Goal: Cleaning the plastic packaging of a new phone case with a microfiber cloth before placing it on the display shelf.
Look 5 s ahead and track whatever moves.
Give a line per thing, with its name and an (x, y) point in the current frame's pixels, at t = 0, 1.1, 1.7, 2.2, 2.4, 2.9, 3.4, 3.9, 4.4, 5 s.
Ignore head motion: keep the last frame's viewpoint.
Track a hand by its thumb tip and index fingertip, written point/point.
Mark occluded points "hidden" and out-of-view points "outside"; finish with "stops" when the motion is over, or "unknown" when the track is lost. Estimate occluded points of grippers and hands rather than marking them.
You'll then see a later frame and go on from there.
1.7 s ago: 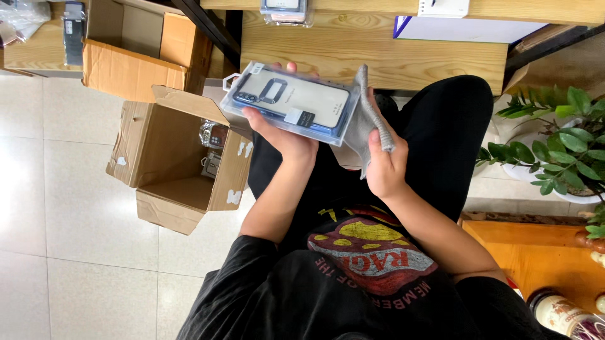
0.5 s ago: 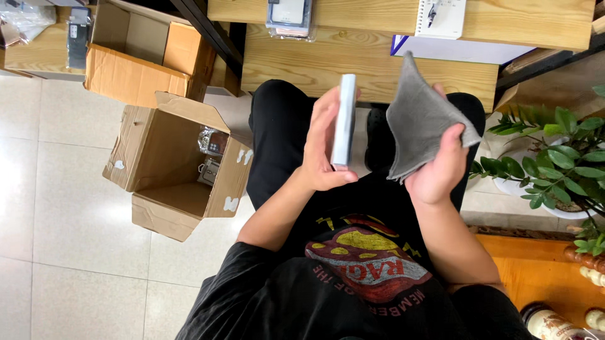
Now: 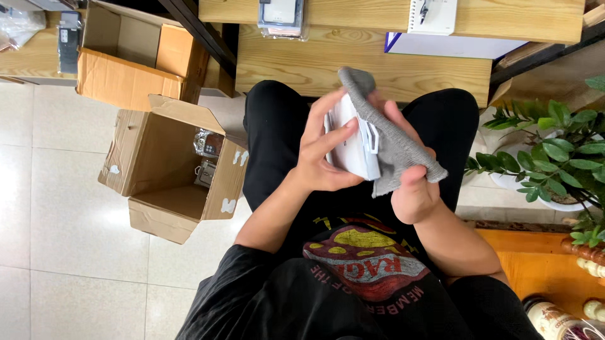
phone case in clear plastic packaging: (352, 140) (316, 104) (350, 133) (324, 105) (320, 103) (327, 130) (321, 119) (316, 109) (316, 127) (314, 112)
gray microfiber cloth: (395, 140) (385, 149) (406, 110) (399, 137) (410, 141) (371, 109) (379, 129) (420, 143) (358, 114) (378, 152)
left hand: (371, 166)/(356, 126) (354, 117)/(341, 92) (383, 159)/(382, 129) (358, 120)/(352, 93) (347, 120)/(348, 86) (369, 141)/(368, 119) (361, 135)/(356, 106) (350, 124)/(336, 92) (357, 140)/(349, 121) (352, 132)/(331, 95)
right hand: (415, 171)/(389, 108) (398, 169)/(382, 125) (428, 135)/(400, 80) (404, 142)/(397, 119) (440, 137)/(420, 110) (368, 144)/(376, 87) (380, 174)/(375, 120) (464, 148)/(455, 122) (363, 150)/(356, 101) (396, 178)/(368, 137)

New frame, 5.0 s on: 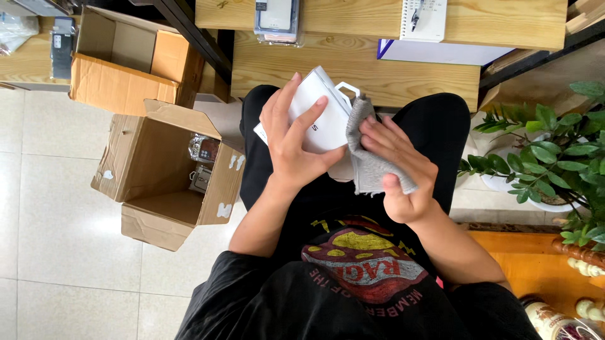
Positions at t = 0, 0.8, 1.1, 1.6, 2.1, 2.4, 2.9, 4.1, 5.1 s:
phone case in clear plastic packaging: (310, 115) (345, 146) (323, 150) (326, 135) (297, 112) (284, 114) (324, 146) (307, 122) (336, 148)
gray microfiber cloth: (372, 153) (379, 109) (348, 115) (334, 140) (324, 180) (365, 167) (342, 128) (343, 174) (334, 152)
left hand: (347, 134)/(326, 98) (359, 195)/(354, 126) (317, 157)/(335, 110) (290, 119)/(341, 114) (247, 95)/(311, 73) (239, 98)/(286, 69) (295, 138)/(329, 121) (314, 124)/(260, 72) (294, 111)/(340, 93)
right hand: (390, 178)/(363, 139) (396, 136)/(368, 82) (337, 173)/(335, 117) (309, 195)/(297, 155) (318, 230)/(301, 201) (388, 163)/(375, 155) (326, 186)/(323, 139) (342, 183)/(338, 155) (312, 193)/(293, 163)

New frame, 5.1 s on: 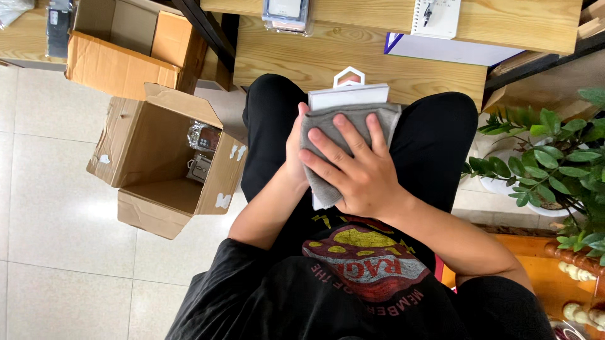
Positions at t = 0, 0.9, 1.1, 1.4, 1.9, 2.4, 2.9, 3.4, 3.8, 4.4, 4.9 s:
phone case in clear plastic packaging: (346, 140) (333, 121) (343, 138) (333, 150) (327, 128) (309, 110) (335, 157) (331, 124) (327, 124) (305, 116) (294, 129)
gray microfiber cloth: (344, 144) (402, 133) (336, 129) (351, 96) (349, 138) (364, 152) (340, 112) (321, 171) (323, 181) (379, 179) (374, 149)
left hand: (305, 99)/(353, 83) (300, 94)/(331, 66) (315, 118)/(337, 80) (307, 133)/(333, 89) (278, 101)/(327, 79) (281, 78)/(331, 63) (313, 101)/(362, 109) (295, 81)/(336, 68) (288, 82)/(327, 69) (257, 81)/(292, 59) (227, 151)/(232, 82)
right hand: (318, 184)/(301, 154) (411, 138)/(399, 123) (337, 174)/(336, 119) (345, 131)/(354, 86) (343, 160)/(347, 128) (366, 138)/(363, 133) (328, 171)/(312, 129) (327, 219)/(305, 192) (332, 226)/(308, 202) (390, 177)/(365, 158) (396, 155)/(368, 130)

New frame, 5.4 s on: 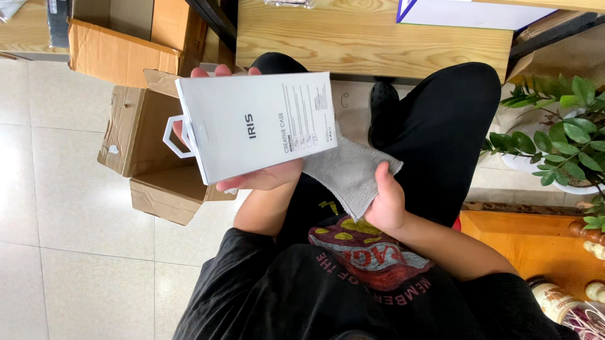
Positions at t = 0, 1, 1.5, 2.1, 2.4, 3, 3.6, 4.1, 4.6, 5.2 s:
phone case in clear plastic packaging: (260, 126) (284, 93) (341, 134) (327, 101) (305, 92) (341, 129) (308, 91) (295, 89) (301, 94) (320, 117)
gray microfiber cloth: (352, 172) (392, 135) (346, 114) (328, 154) (331, 161) (345, 91) (328, 159) (341, 156) (400, 103) (387, 114)
left hand: (219, 189)/(182, 127) (221, 116)/(227, 49) (309, 88)/(347, 60) (266, 63)/(337, 46) (250, 43)/(313, 41) (297, 87)/(337, 71) (255, 60)/(311, 37) (233, 60)/(277, 28) (243, 57)/(293, 28) (268, 69)/(331, 48)
right hand: (384, 165)/(346, 142) (403, 177)/(386, 132) (337, 167)/(311, 137) (323, 211)/(302, 175) (372, 187)/(330, 170) (322, 145)/(304, 110) (336, 201)/(305, 178) (352, 185)/(335, 165) (430, 71)/(422, 79) (406, 94)/(393, 99)

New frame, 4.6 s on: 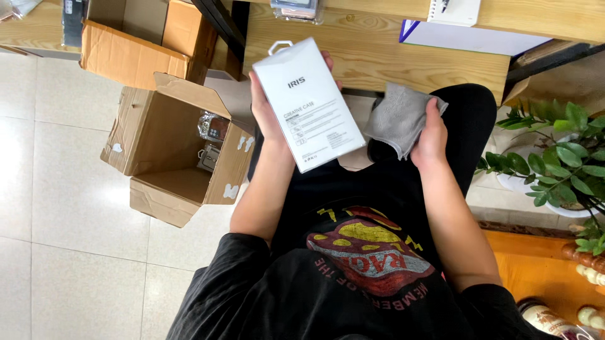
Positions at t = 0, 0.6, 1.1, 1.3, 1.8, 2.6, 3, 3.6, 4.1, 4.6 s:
phone case in clear plastic packaging: (307, 104) (323, 127) (326, 133) (325, 135) (323, 141) (317, 109) (372, 74) (351, 61) (365, 54) (375, 9)
gray microfiber cloth: (401, 118) (387, 128) (387, 128) (386, 129) (386, 130) (369, 153) (370, 154) (379, 142) (429, 82) (434, 41)
left hand: (254, 66)/(303, 43) (277, 79)/(337, 63) (277, 90)/(342, 74) (277, 90)/(342, 77) (274, 87)/(345, 75) (274, 73)/(299, 58) (324, 88)/(329, 62) (336, 86)/(333, 66) (331, 64)/(342, 50) (351, 2)/(360, 4)
right hand: (430, 89)/(422, 97) (407, 110)/(394, 114) (402, 111)/(389, 115) (402, 112)/(389, 114) (399, 110)/(386, 121) (356, 151)/(363, 134) (384, 131)/(382, 122) (384, 115)/(382, 116) (470, 69)/(439, 56) (473, 16)/(452, 21)

